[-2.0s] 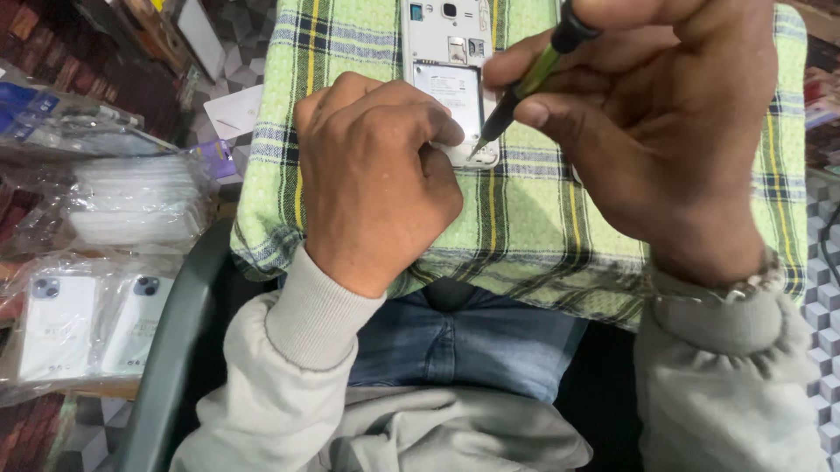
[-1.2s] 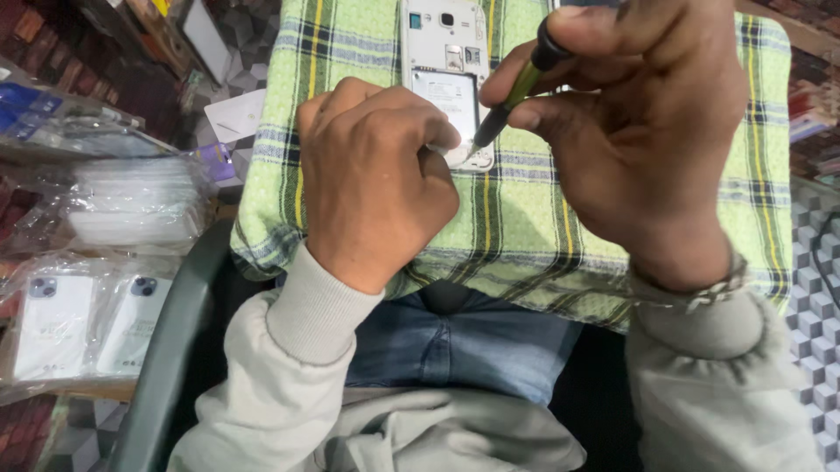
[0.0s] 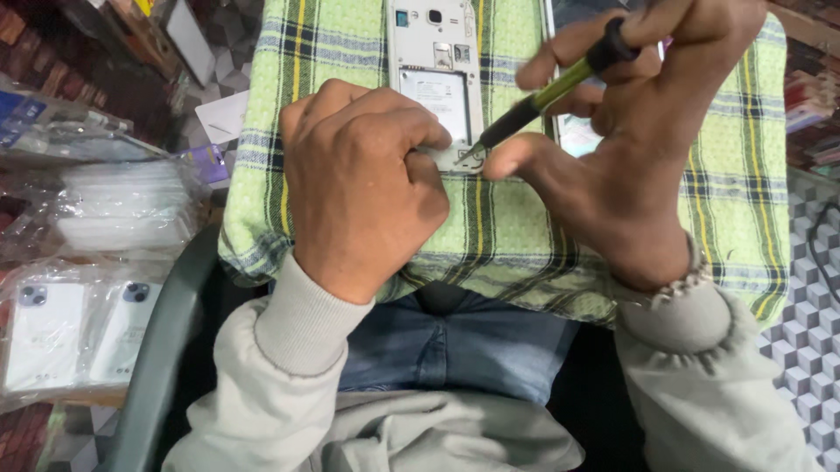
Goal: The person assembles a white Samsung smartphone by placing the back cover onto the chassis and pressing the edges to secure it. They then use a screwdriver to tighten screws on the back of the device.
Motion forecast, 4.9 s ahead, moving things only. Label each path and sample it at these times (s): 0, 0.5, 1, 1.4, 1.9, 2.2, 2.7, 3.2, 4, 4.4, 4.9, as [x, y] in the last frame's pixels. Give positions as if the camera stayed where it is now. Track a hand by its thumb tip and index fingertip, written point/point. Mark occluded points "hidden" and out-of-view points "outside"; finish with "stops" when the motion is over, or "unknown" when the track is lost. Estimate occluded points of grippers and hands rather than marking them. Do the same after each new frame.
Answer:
white Samsung smartphone with open back: [434, 79] [440, 80] [442, 83] [435, 82] [436, 83] [441, 81] [440, 80] [442, 79] [439, 85] [454, 137] [459, 149]
green and black precision screwdriver: [546, 96] [538, 99] [504, 96] [531, 84] [521, 110] [523, 92] [534, 90] [514, 89] [609, 11] [610, 17] [601, 31]
left hand: [412, 154]/[436, 154] [419, 159]/[441, 154] [420, 155]/[441, 152] [418, 155]/[441, 150] [417, 158]/[438, 155] [422, 158]/[439, 157] [429, 159]/[441, 156] [429, 156]/[440, 154] [420, 158]/[438, 160] [435, 184]/[448, 197] [418, 87]/[430, 60]
right hand: [499, 136]/[656, 6] [479, 133]/[607, 31] [455, 133]/[561, 46] [508, 144]/[623, 49] [511, 124]/[598, 72] [512, 120]/[595, 65] [496, 133]/[596, 48] [457, 139]/[572, 4] outside [600, 10]/outside [586, 25]/outside

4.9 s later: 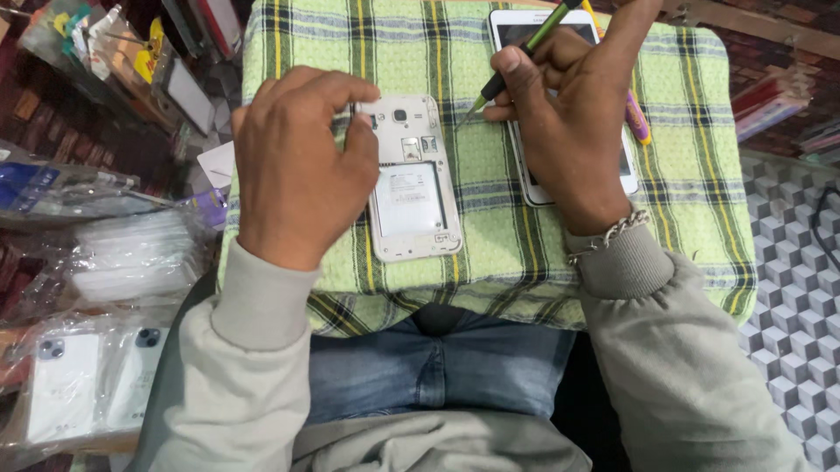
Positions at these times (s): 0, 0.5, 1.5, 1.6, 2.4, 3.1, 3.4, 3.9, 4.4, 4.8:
white Samsung smartphone with open back: [408, 174] [406, 174] [422, 198] [422, 198] [420, 182] [371, 142] [378, 141] [381, 128] [359, 101] [373, 114]
green and black precision screwdriver: [526, 51] [530, 48] [531, 54] [531, 54] [543, 52] [526, 61] [526, 62] [530, 67] [514, 73] [505, 84]
left hand: [361, 123]/[368, 97] [371, 138]/[377, 91] [436, 199]/[389, 98] [437, 198]/[385, 97] [438, 188]/[377, 88] [381, 123]/[352, 41] [364, 136]/[355, 34] [298, 104]/[333, 10] [277, 86]/outside [329, 144]/[318, 6]
right hand: [508, 49]/outside [516, 44]/outside [520, 52]/outside [519, 53]/outside [535, 55]/outside [530, 59]/outside [530, 58]/outside [529, 64]/outside [517, 73]/outside [499, 95]/outside

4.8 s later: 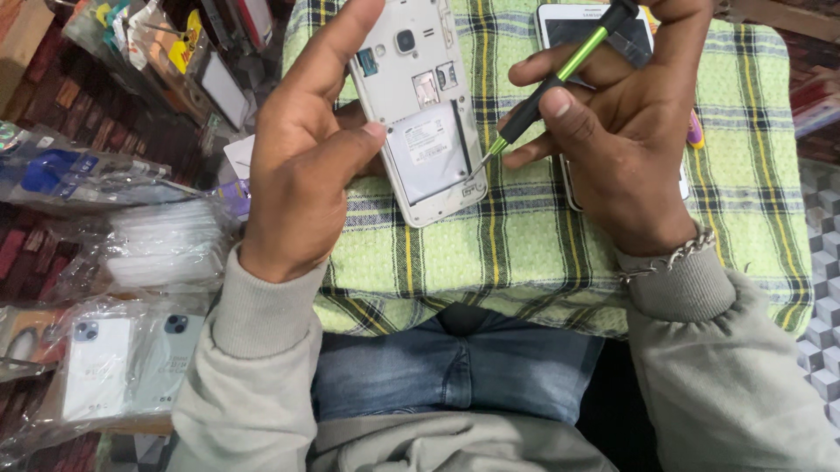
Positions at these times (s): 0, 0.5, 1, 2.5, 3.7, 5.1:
white Samsung smartphone with open back: [419, 111] [428, 128] [423, 127] [460, 217] [461, 219] [456, 224]
green and black precision screwdriver: [555, 83] [588, 62] [601, 56] [646, 63] [562, 64] [504, 79]
left hand: [374, 140]/[370, 1] [382, 147]/outside [378, 143]/outside [428, 195]/[457, 104] [446, 186]/[448, 98] [440, 187]/[450, 117]
right hand: [550, 93]/outside [589, 73]/outside [592, 61]/outside [618, 82]/[772, 27] [525, 89]/[664, 40] [462, 134]/[585, 17]

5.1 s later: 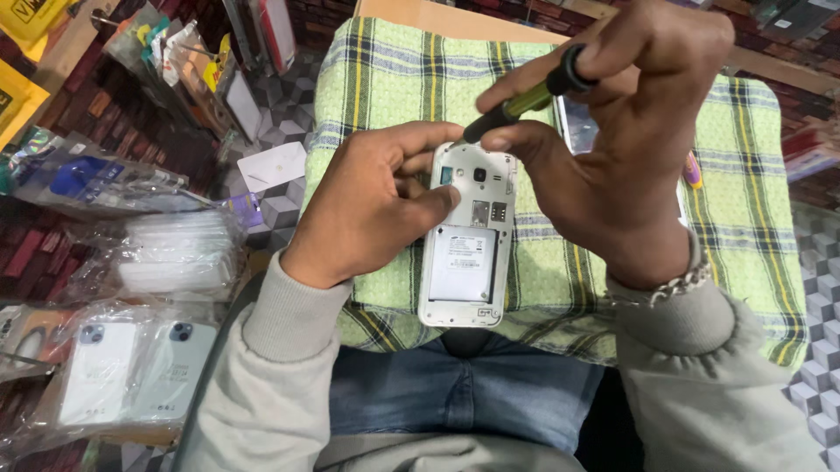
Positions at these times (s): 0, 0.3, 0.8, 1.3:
green and black precision screwdriver: [522, 104] [527, 108] [502, 110] [508, 113]
right hand: [482, 149]/[595, 57] [486, 164]/[606, 82] [466, 144]/[565, 78] [482, 154]/[539, 93]

